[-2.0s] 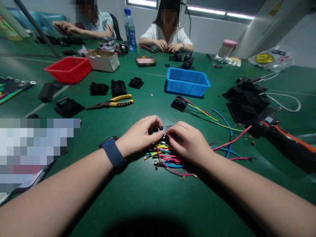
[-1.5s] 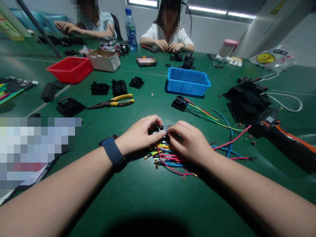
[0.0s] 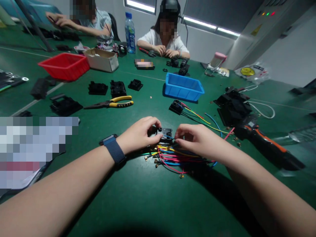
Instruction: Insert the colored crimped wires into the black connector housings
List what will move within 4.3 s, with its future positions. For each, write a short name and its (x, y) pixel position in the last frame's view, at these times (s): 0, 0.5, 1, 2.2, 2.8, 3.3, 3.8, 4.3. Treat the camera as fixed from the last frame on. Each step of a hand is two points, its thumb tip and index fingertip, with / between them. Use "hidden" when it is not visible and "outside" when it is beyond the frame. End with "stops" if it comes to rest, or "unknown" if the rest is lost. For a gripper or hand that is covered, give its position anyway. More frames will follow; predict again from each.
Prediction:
left hand: (162, 136)/(161, 130) (160, 137)/(165, 137) (160, 137)/(167, 138) (161, 136)/(166, 130) stops
right hand: (179, 141)/(177, 142) (179, 142)/(175, 144) (176, 142)/(173, 134) (172, 141)/(172, 135) (172, 140)/(171, 135) (173, 140)/(173, 139) (172, 140)/(174, 139) (172, 140)/(175, 140)

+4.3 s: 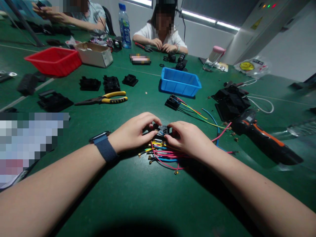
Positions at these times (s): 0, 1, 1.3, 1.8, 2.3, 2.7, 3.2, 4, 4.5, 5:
thin blue crimped wire: (163, 134) (165, 135) (165, 135) (166, 137) (166, 135) (171, 130) stops
left hand: (156, 133)/(161, 127) (159, 135)/(161, 127) (158, 135)/(160, 127) (159, 135)/(161, 127) (157, 133)/(159, 125) (159, 133)/(159, 125) (157, 128)/(156, 121) stops
right hand: (166, 136)/(170, 136) (169, 136)/(164, 131) (168, 137)/(164, 131) (170, 138)/(167, 134) (170, 135)/(165, 127) (184, 137)/(179, 137) (179, 144)/(174, 144) (196, 138)/(192, 141) (200, 135)/(194, 139) (204, 136)/(198, 140)

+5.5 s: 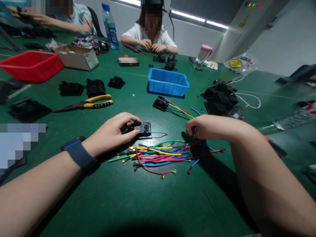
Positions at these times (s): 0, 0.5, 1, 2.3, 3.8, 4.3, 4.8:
right hand: (198, 135)/(192, 138) (198, 138)/(193, 140) (179, 138)/(177, 141) (166, 144)/(163, 145) (163, 129)/(166, 130) (163, 131)/(161, 132) (164, 133)/(162, 133)

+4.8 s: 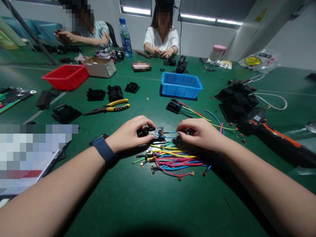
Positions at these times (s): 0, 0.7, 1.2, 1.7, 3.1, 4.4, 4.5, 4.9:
blue crimped wire: (174, 132) (174, 132) (174, 133) (174, 134) (174, 134) (166, 138) stops
left hand: (154, 137)/(155, 130) (155, 137)/(156, 130) (155, 137)/(156, 130) (154, 138)/(158, 131) (152, 138)/(160, 134) (156, 138)/(158, 132) stops
right hand: (180, 135)/(178, 135) (179, 134)/(177, 134) (180, 136)/(177, 137) (180, 137)/(177, 138) (179, 138)/(177, 138) (169, 140)/(165, 140) stops

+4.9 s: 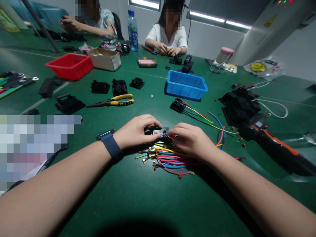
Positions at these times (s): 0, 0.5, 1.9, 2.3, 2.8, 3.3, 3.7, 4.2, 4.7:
blue crimped wire: (169, 136) (169, 136) (170, 138) (171, 140) (172, 139) (172, 140) (173, 141) (174, 139) (178, 139)
left hand: (160, 136)/(162, 129) (160, 136)/(162, 129) (163, 140)/(165, 131) stops
right hand: (173, 138)/(168, 138) (173, 138)/(168, 138) (169, 138)/(175, 140) (172, 138)/(174, 142) (172, 139)/(174, 142) (172, 139)/(174, 143) (173, 139)/(175, 141) (175, 140)/(178, 142) (176, 144)/(178, 144)

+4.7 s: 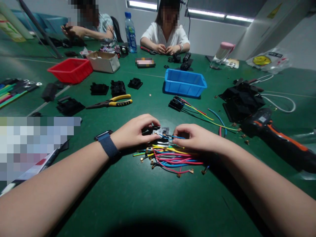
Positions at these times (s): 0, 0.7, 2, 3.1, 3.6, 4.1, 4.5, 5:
right hand: (173, 142)/(176, 142) (174, 144)/(176, 143) (170, 135)/(175, 142) (173, 138)/(176, 143) (174, 138)/(177, 143) (174, 138)/(176, 142) (174, 138)/(176, 142) (170, 137)/(176, 143)

